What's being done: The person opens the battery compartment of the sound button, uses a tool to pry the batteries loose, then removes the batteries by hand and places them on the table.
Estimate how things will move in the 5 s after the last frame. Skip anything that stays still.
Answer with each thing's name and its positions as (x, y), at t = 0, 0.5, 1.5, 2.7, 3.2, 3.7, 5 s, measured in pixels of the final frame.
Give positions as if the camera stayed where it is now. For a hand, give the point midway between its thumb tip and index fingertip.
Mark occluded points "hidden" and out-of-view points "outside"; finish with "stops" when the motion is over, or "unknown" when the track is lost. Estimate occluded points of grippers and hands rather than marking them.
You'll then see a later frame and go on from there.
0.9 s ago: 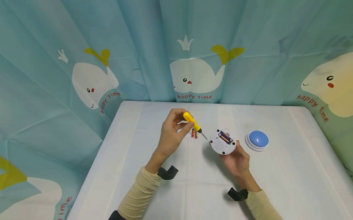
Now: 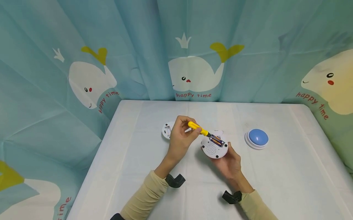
yellow-handled screwdriver: (201, 131) (200, 131) (195, 130) (189, 131) (190, 133) (189, 134) (180, 150)
left hand: (197, 126) (194, 127) (189, 126) (181, 128) (182, 128) (181, 127) (175, 146)

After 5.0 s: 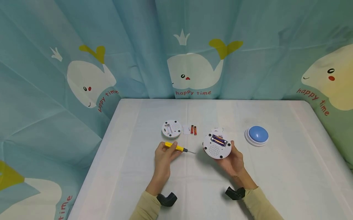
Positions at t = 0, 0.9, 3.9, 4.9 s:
purple battery: (218, 142) (217, 142) (211, 142) (208, 142)
purple battery: (220, 139) (218, 140) (213, 140) (211, 140)
left hand: (174, 144) (173, 148) (206, 145) (204, 142)
right hand: (224, 137) (223, 137) (218, 138) (215, 138)

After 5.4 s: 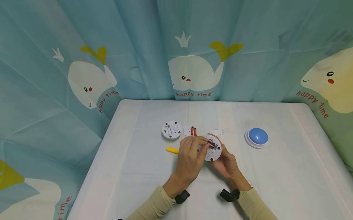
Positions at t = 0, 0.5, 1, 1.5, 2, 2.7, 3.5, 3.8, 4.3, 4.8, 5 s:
pink and white sound button: (211, 148) (213, 149) (216, 150) (217, 150) (217, 149) (218, 150) (221, 151) stops
yellow-handled screwdriver: (175, 151) (175, 151) (175, 151) (175, 151) (175, 151) (175, 151) (175, 151) (175, 151) (175, 151) (186, 155) (184, 156)
purple battery: (209, 143) (203, 137) (198, 131) (198, 132) (199, 135) (199, 137) (198, 140) stops
purple battery: (213, 143) (214, 143) (219, 144) (219, 144) (219, 144) (219, 144) (225, 145) stops
left hand: (207, 144) (202, 136) (198, 128) (202, 131) (201, 137) (201, 139) (200, 140) (194, 144) (183, 152) (179, 153) (178, 154)
right hand: (215, 140) (219, 140) (224, 142) (225, 143) (225, 142) (224, 142) (228, 143) stops

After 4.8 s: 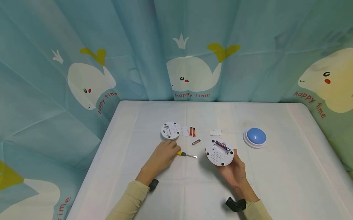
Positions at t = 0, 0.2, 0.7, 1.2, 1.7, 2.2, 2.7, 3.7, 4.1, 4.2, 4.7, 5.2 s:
pink and white sound button: (220, 152) (219, 152) (218, 152) (217, 151) (215, 151) (214, 150) (215, 149) (216, 144) stops
yellow-handled screwdriver: (181, 153) (180, 154) (180, 157) (196, 168) (202, 168) (206, 165) (208, 167) (212, 170) (213, 170) (213, 169) (210, 167) (202, 165)
purple battery: (222, 146) (222, 146) (221, 146) (220, 146) (218, 146) (216, 145) (216, 144) (217, 142) (216, 142) (212, 141) (177, 140) (177, 140)
left hand: (178, 154) (176, 155) (179, 160) (195, 170) (202, 173) (206, 173) (210, 175) (216, 177) (216, 176) (216, 175) (213, 173) (204, 170)

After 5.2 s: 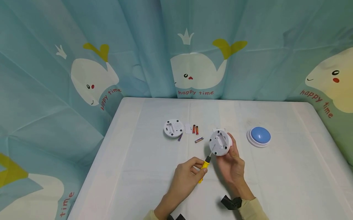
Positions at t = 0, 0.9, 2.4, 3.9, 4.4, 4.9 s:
pink and white sound button: (220, 143) (223, 143) (216, 141) (206, 114) stops
yellow-handled screwdriver: (206, 164) (193, 163) (193, 169) stops
left hand: (207, 168) (191, 166) (204, 141) (202, 113) stops
right hand: (229, 140) (233, 140) (223, 132) (213, 109) (212, 110) (214, 110)

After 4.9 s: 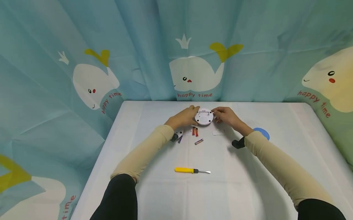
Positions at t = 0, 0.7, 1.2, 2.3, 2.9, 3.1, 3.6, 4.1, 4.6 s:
blue and white sound button: (260, 135) (260, 135) (260, 135) (257, 137) (259, 137) (257, 136) (246, 136) (231, 139) (218, 135)
left hand: (199, 115) (218, 119) (237, 131) (252, 135) (255, 135) (253, 134) (243, 133) (226, 135) (212, 129)
right hand: (213, 112) (236, 120) (249, 131) (258, 138) (260, 137) (259, 135) (251, 132) (236, 130) (222, 132)

